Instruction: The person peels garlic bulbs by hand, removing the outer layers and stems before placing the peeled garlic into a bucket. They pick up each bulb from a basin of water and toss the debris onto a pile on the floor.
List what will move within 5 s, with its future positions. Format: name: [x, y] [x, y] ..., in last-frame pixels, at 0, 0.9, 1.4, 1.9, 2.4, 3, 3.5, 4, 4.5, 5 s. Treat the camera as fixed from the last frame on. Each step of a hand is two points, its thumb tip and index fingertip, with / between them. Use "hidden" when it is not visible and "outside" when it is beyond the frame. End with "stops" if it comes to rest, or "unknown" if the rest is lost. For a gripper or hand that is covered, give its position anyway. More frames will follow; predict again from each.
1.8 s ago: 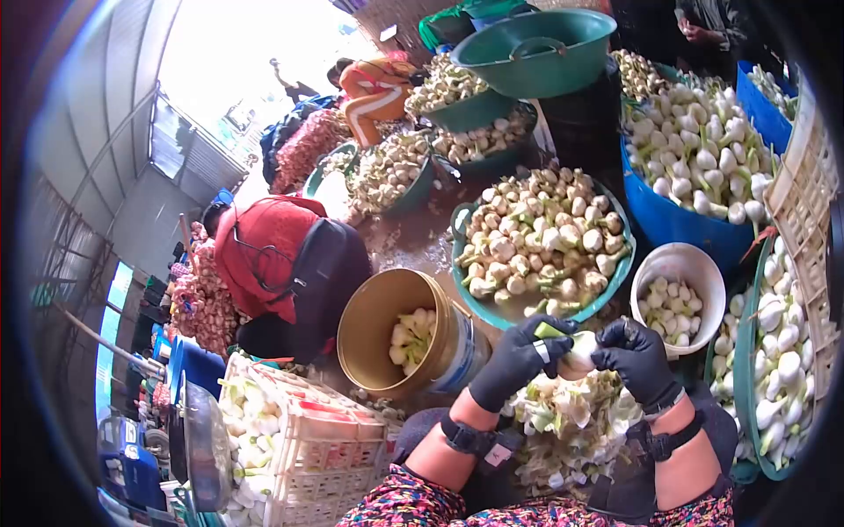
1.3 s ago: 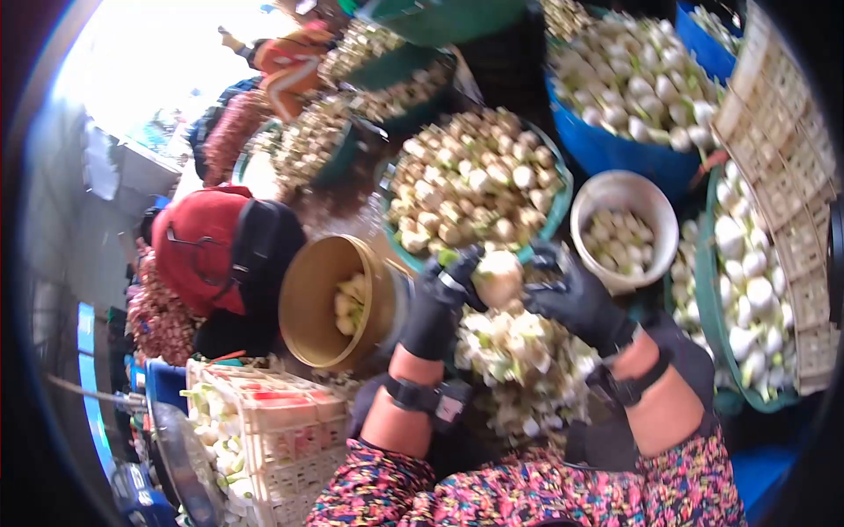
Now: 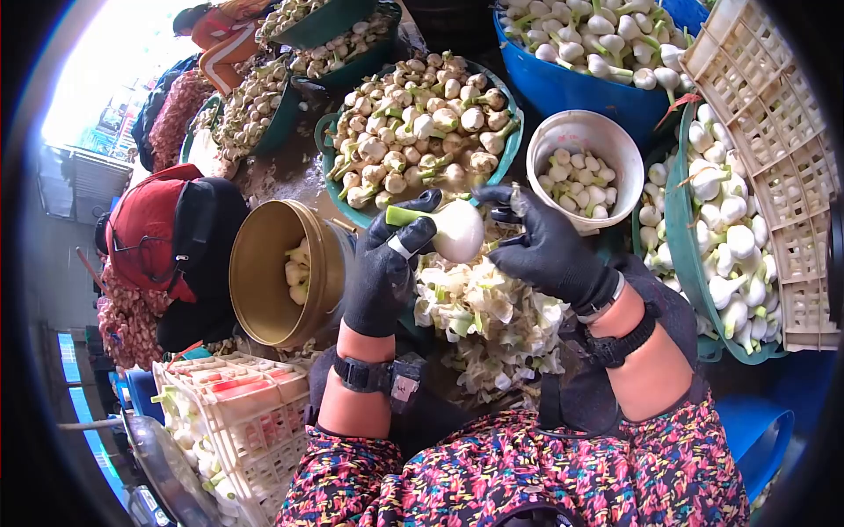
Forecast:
garlic bulb with green stem: [456, 231] [474, 228] [484, 244] [470, 255] [419, 209] [401, 213] [461, 219] [343, 209] hidden hidden
left hand: [422, 226]/[430, 201] [437, 239]/[442, 224] [426, 244]/[440, 219] [433, 239]/[441, 231] [411, 223]/[408, 195] [361, 207]/[382, 194] [425, 225]/[428, 205] [343, 238]/[328, 219] [441, 207]/[448, 192] [430, 205]/[431, 201]
right hand: [492, 252]/[483, 211] [481, 238]/[476, 192] [509, 216]/[464, 222] [489, 217]/[474, 205] [495, 254]/[484, 213] [575, 152]/[561, 148] [487, 222]/[496, 231] [504, 292]/[493, 284] [516, 226]/[509, 213] [513, 213]/[514, 196]

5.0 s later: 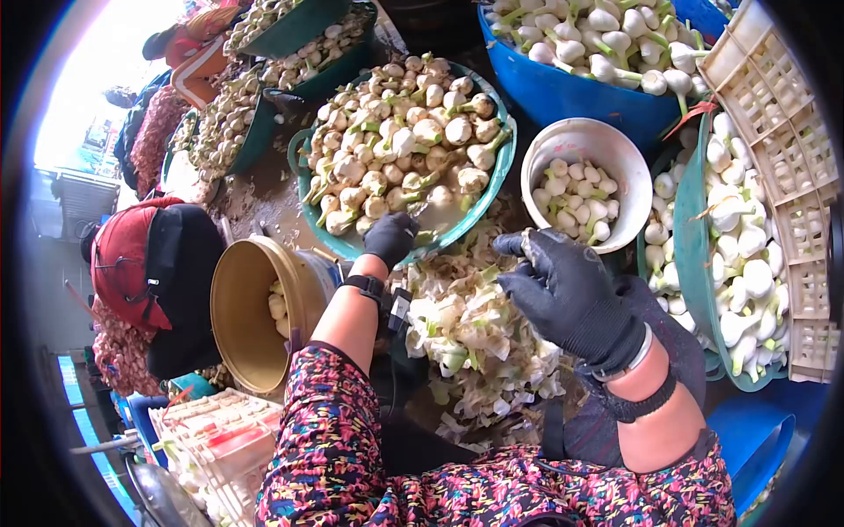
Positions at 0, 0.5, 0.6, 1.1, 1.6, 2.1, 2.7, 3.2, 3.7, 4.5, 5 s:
garlic bulb with green stem: hidden hidden hidden [452, 276] [462, 295] [464, 357] [478, 284] [468, 299] [461, 325] [409, 301] [483, 292]
left hand: [416, 232]/[416, 227] [420, 234]/[422, 216] [422, 236]/[417, 224] [424, 290]/[425, 264] [424, 313]/[428, 291] [446, 321]/[442, 292] [424, 319]/[429, 289] [426, 305]/[423, 293] [409, 332]/[411, 276] [379, 309]/[367, 277] [437, 320]/[440, 302]
right hand: [511, 279]/[513, 254] [509, 276]/[512, 253] [510, 270]/[514, 247] [436, 323]/[449, 240] [470, 325]/[455, 260] [467, 315]/[443, 330] [474, 318]/[473, 238] [471, 326]/[461, 263] [475, 329]/[452, 290] [494, 319]/[472, 287] [509, 281]/[480, 260]

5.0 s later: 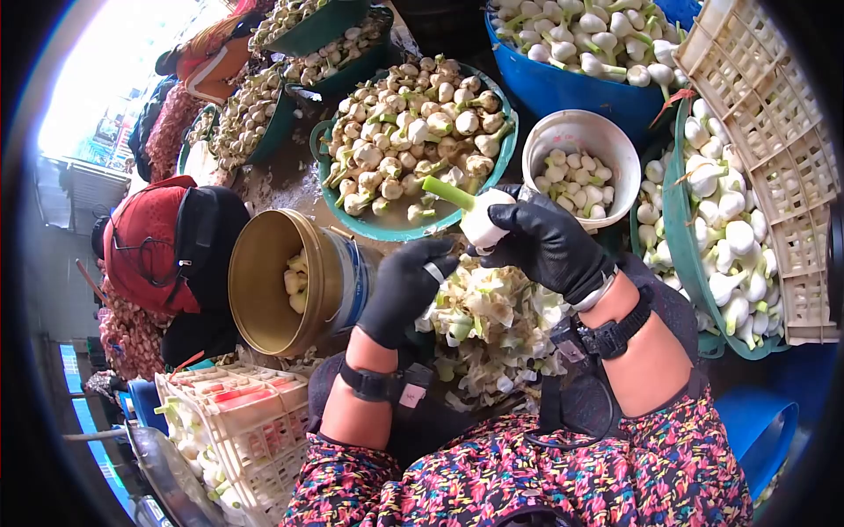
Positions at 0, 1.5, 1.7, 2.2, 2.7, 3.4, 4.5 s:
garlic bulb with green stem: [485, 219] [447, 235] [394, 214] [318, 203] hidden hidden hidden
garlic bulb with green stem: [418, 213] [418, 213] [418, 213] [418, 213] [430, 203] [466, 223] [470, 270]
left hand: [447, 260]/[450, 247] [406, 254]/[400, 217] [359, 243]/[347, 209] [293, 234]/[286, 217] [427, 215]/[433, 208] [441, 228]/[453, 220] [442, 253]/[454, 230]
right hand: [505, 205]/[483, 197] [537, 181]/[538, 191] [537, 190]/[538, 205] [473, 285]/[489, 287] [523, 224]/[507, 216] [459, 255]/[462, 201] [471, 236]/[454, 267]

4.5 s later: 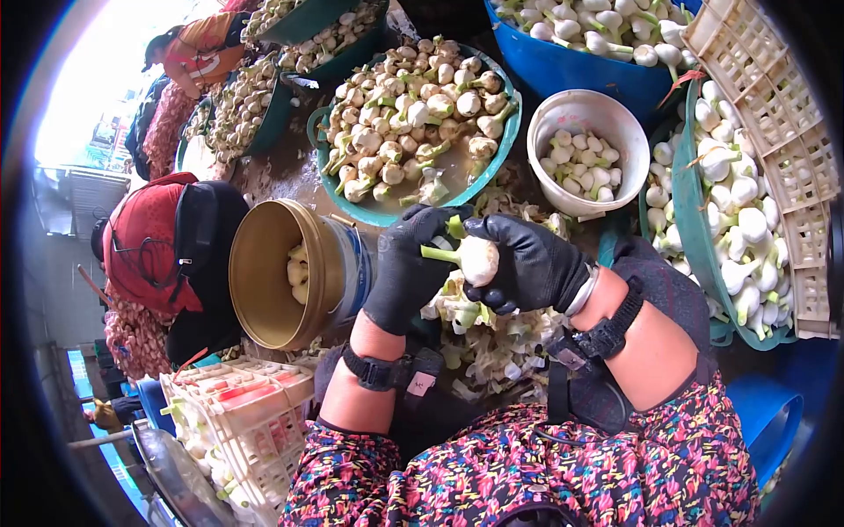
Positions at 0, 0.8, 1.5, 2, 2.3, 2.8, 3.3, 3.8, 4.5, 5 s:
garlic bulb with green stem: [476, 260] [384, 205] hidden hidden hidden hidden hidden hidden hidden hidden
garlic bulb with green stem: hidden hidden hidden [436, 183] [473, 213] [502, 197] [489, 201] [468, 211] [471, 220] [490, 219]
left hand: [446, 241]/[458, 216] [380, 218]/[384, 194] [437, 201]/[427, 174] [438, 196]/[442, 183] [451, 233]/[451, 216] [474, 242]/[463, 201] [448, 218]/[460, 190] [434, 209]/[446, 196] [440, 218]/[445, 211] [420, 226]/[429, 204]
right hand: [477, 222]/[460, 256] [490, 264]/[495, 257] [504, 275]/[508, 256] [487, 249]/[489, 207] [465, 236]/[459, 173] [511, 186]/[497, 163] [494, 187]/[487, 165] [470, 243]/[465, 179] [490, 188]/[466, 211] [507, 185]/[481, 188]

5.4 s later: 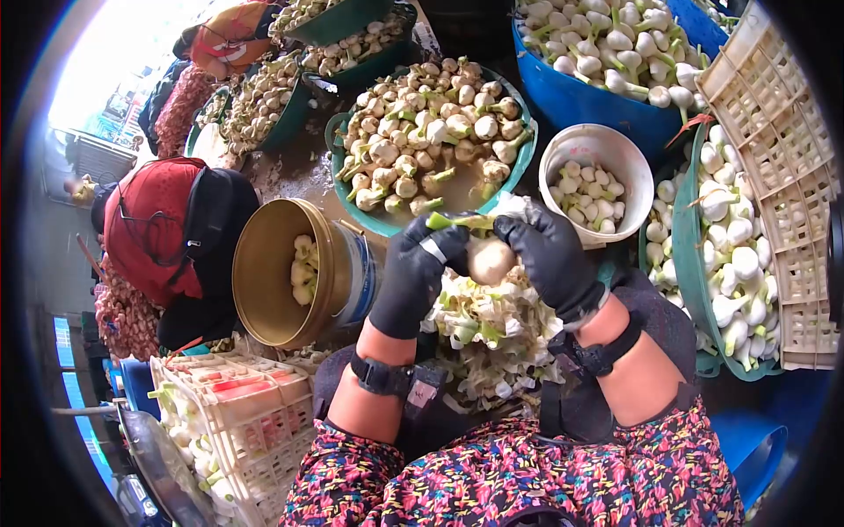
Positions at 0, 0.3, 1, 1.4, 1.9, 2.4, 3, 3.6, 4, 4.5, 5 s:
garlic bulb with green stem: [489, 258] [450, 232] [289, 241] hidden hidden hidden hidden hidden hidden hidden hidden
garlic bulb with green stem: [422, 204] [422, 204] [422, 204] [431, 202] [455, 202] [486, 235] [482, 233] [502, 261] [497, 219] [498, 251] [509, 226]
left hand: [459, 245]/[464, 223] [425, 229]/[426, 213] [272, 229]/[274, 222] [432, 210]/[430, 193] [443, 190]/[444, 196] [457, 236]/[463, 236] [450, 239]/[461, 224] [467, 252]/[469, 239] [455, 249]/[474, 245] [468, 246]/[470, 243] [476, 255]/[474, 210]
right hand: [501, 222]/[491, 216] [503, 311]/[502, 300] [504, 335]/[504, 326] [517, 279]/[509, 258] [488, 257]/[500, 199] [482, 263]/[482, 208] [480, 251]/[475, 207] [503, 254]/[484, 255] [501, 242]/[501, 196] [505, 252]/[486, 252] [494, 246]/[511, 199]

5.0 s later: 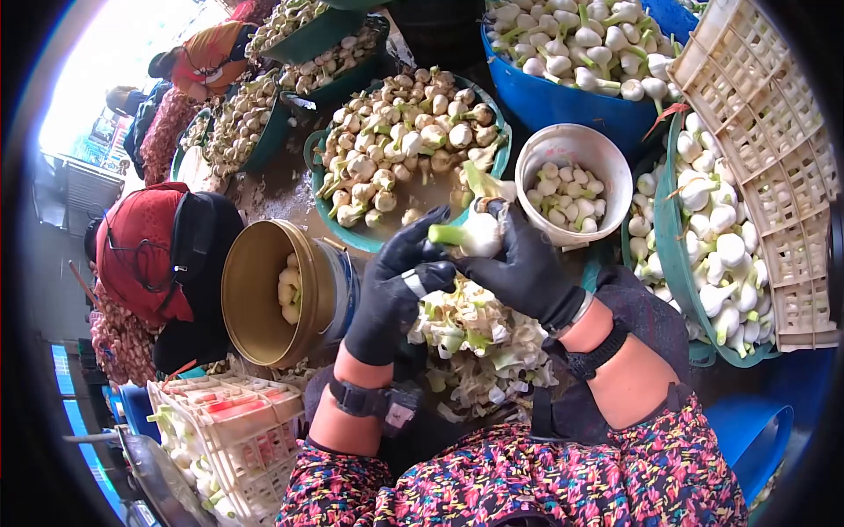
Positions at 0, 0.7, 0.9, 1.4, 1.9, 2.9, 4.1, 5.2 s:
garlic bulb with green stem: [480, 235] [424, 232] [420, 232] [275, 279] hidden hidden hidden hidden
garlic bulb with green stem: [411, 216] [411, 216] [411, 216] [411, 216] [407, 216] [468, 238] [466, 248] [439, 267]
left hand: [444, 266]/[441, 221] [390, 237]/[400, 220] [384, 237]/[394, 219] [388, 230]/[398, 217] [411, 223]/[409, 219] [436, 267]/[435, 244] [440, 266]/[437, 244] [397, 270]/[404, 255]
right hand: [464, 256]/[479, 207] [473, 323]/[461, 313] [478, 325]/[475, 308] [479, 294]/[479, 284] [491, 298]/[497, 295] [458, 260]/[462, 213] [460, 262]/[461, 216] [458, 262]/[446, 240]

